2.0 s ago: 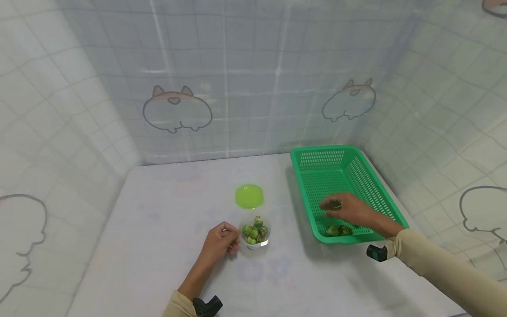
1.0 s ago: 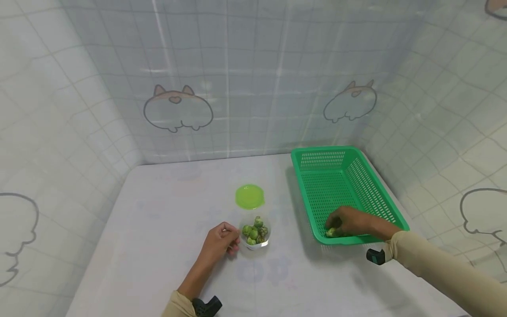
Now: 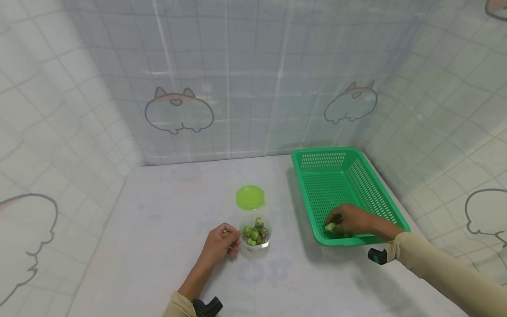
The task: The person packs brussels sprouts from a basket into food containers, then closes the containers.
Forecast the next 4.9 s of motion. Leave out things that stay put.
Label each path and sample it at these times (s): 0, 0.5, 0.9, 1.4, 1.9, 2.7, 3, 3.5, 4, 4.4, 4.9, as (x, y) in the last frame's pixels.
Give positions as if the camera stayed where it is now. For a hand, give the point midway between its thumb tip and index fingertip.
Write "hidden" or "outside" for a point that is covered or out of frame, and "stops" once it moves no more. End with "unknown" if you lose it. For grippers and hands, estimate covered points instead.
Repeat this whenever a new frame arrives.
pale green brussels sprout: (330, 227) (332, 214) (332, 208) (330, 202) (320, 199) (293, 203) (281, 209) (268, 219) (259, 232) (257, 238) (259, 238)
right hand: (323, 229) (325, 215) (325, 210) (322, 203) (312, 200) (285, 205) (272, 212) (257, 223) (249, 236) (248, 242) (252, 237)

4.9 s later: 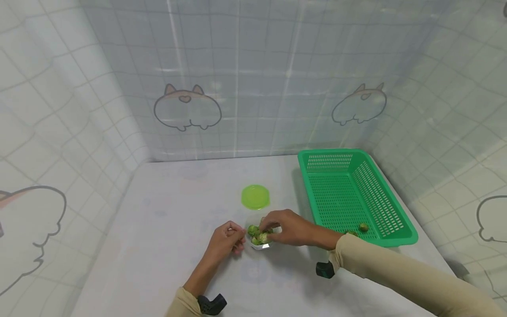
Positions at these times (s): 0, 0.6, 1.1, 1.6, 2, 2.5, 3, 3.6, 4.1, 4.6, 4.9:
dark green brussels sprout: (350, 233) (350, 233) (350, 233) (350, 233) (350, 233) (349, 234) (347, 234) (343, 221) (334, 205) (316, 204) (301, 206)
right hand: (257, 236) (284, 215) (310, 206) (329, 210) (339, 222) (340, 238) (339, 238) (335, 222) (328, 207) (309, 206) (294, 208)

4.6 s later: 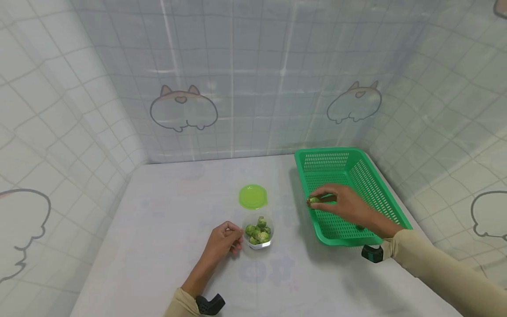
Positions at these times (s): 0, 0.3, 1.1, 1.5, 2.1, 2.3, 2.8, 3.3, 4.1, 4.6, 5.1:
dark green brussels sprout: (313, 202) (298, 204) (265, 216) (259, 223) (254, 226) stops
right hand: (306, 204) (291, 207) (256, 219) (249, 225) (244, 230) (244, 230) (258, 217) (277, 207) (319, 201) (338, 208) (350, 216)

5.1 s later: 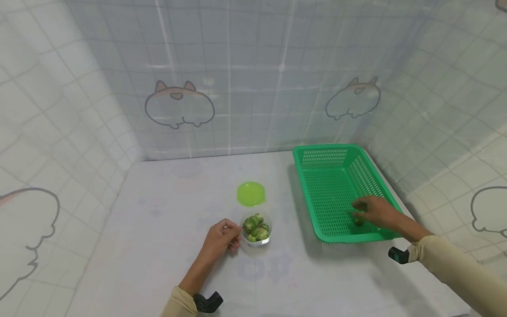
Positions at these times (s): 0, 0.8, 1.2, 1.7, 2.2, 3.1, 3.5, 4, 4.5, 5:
small green brussels sprout: (358, 221) (358, 220) (357, 220) (350, 218) (340, 212) (320, 206) (307, 207) (286, 210) (271, 214) (265, 221)
right hand: (348, 213) (351, 223) (351, 224) (343, 221) (334, 214) (314, 210) (300, 210) (278, 213) (262, 218) (256, 223)

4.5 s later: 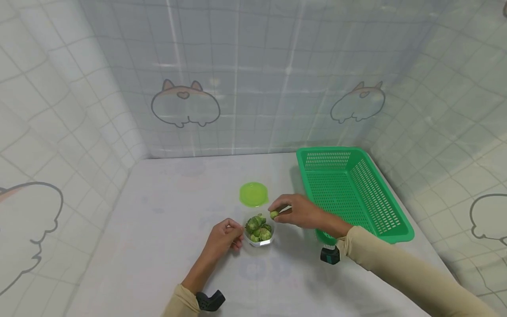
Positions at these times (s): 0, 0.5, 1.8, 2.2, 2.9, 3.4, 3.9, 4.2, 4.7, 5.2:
small green brussels sprout: (274, 214) (268, 221) stops
left hand: (236, 232) (236, 232) (236, 232) (236, 232) (228, 215) (228, 194) stops
right hand: (265, 218) (259, 223) (257, 227) (257, 228) (262, 198) (266, 191) (266, 198) (265, 198) (264, 196) (263, 193)

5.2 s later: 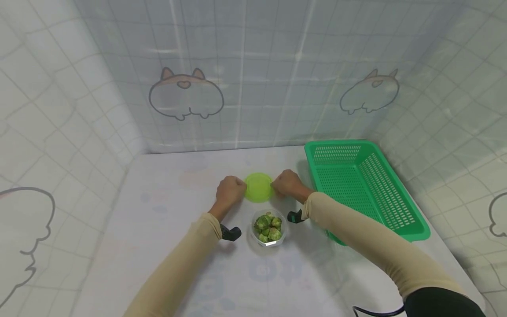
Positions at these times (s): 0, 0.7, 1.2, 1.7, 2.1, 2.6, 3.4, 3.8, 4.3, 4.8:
round lime green lid: (259, 188) (262, 186) (267, 191) (268, 198) (269, 214) (270, 222) stops
left hand: (234, 192) (237, 183) (243, 191) (243, 202) (241, 219) (242, 231) (249, 225) (242, 218) stops
right hand: (271, 190) (271, 185) (275, 190) (276, 200) (279, 213) (283, 222) (273, 211) (279, 213) (278, 220) (277, 222)

